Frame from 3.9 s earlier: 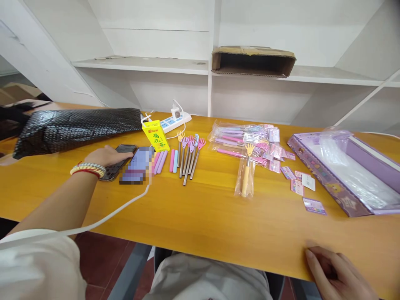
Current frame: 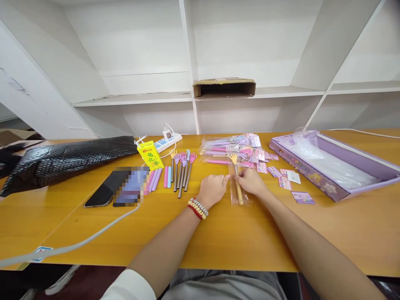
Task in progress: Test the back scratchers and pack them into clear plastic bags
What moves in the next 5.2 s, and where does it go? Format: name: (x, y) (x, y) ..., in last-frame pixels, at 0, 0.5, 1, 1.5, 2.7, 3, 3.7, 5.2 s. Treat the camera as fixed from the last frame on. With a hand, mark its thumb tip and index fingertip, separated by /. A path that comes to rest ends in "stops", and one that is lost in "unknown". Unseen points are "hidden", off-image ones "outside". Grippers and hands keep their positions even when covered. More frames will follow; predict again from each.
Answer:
yellow back scratcher in clear plastic bag: (237, 178) (244, 167) (246, 163) (242, 163) (238, 167) (234, 168) (234, 158) (223, 162)
left hand: (228, 178)/(223, 185) (241, 201)/(229, 164) (235, 184)/(233, 182) (235, 184)/(225, 184) (231, 184)/(227, 194) (232, 186)/(225, 197) (230, 179)/(224, 182) (219, 173)/(215, 176)
right hand: (234, 174)/(243, 184) (240, 163)/(242, 171) (234, 172)/(235, 173) (228, 193)/(226, 187) (229, 191)/(230, 182) (229, 197)/(230, 177) (228, 187)/(230, 174) (282, 172)/(293, 171)

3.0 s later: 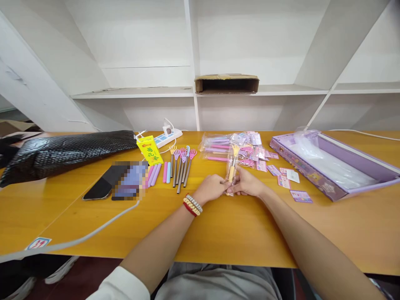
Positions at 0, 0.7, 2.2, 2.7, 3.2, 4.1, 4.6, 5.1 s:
yellow back scratcher in clear plastic bag: (233, 165) (234, 155) (223, 159) (222, 159) (222, 161) (224, 165) (228, 172) (229, 174)
small pink label card with white back: (292, 175) (292, 175) hidden hidden hidden (257, 152) stops
left hand: (231, 183)/(223, 193) (229, 176)/(223, 178) (219, 170)/(214, 173) (219, 170)/(218, 170) (220, 171)/(219, 171) (219, 172)/(220, 173) (217, 179)/(220, 177) (217, 180)/(220, 179)
right hand: (228, 193)/(229, 174) (227, 184)/(229, 171) (281, 170)/(293, 169) (284, 172)/(291, 168) (286, 167)/(290, 162) (252, 159)/(254, 160) (255, 161)/(257, 160) (262, 160)/(265, 162)

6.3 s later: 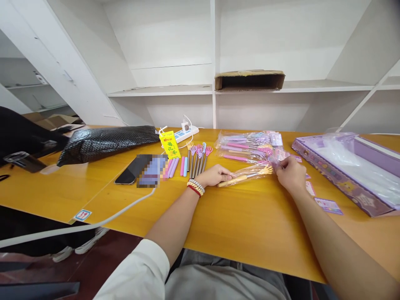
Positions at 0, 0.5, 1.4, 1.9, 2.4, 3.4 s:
yellow back scratcher in clear plastic bag: (246, 175) (245, 170) (244, 164) (243, 162) (240, 161) (244, 163)
left hand: (233, 180)/(237, 178) (233, 173)/(234, 172) (225, 159)/(220, 159) stops

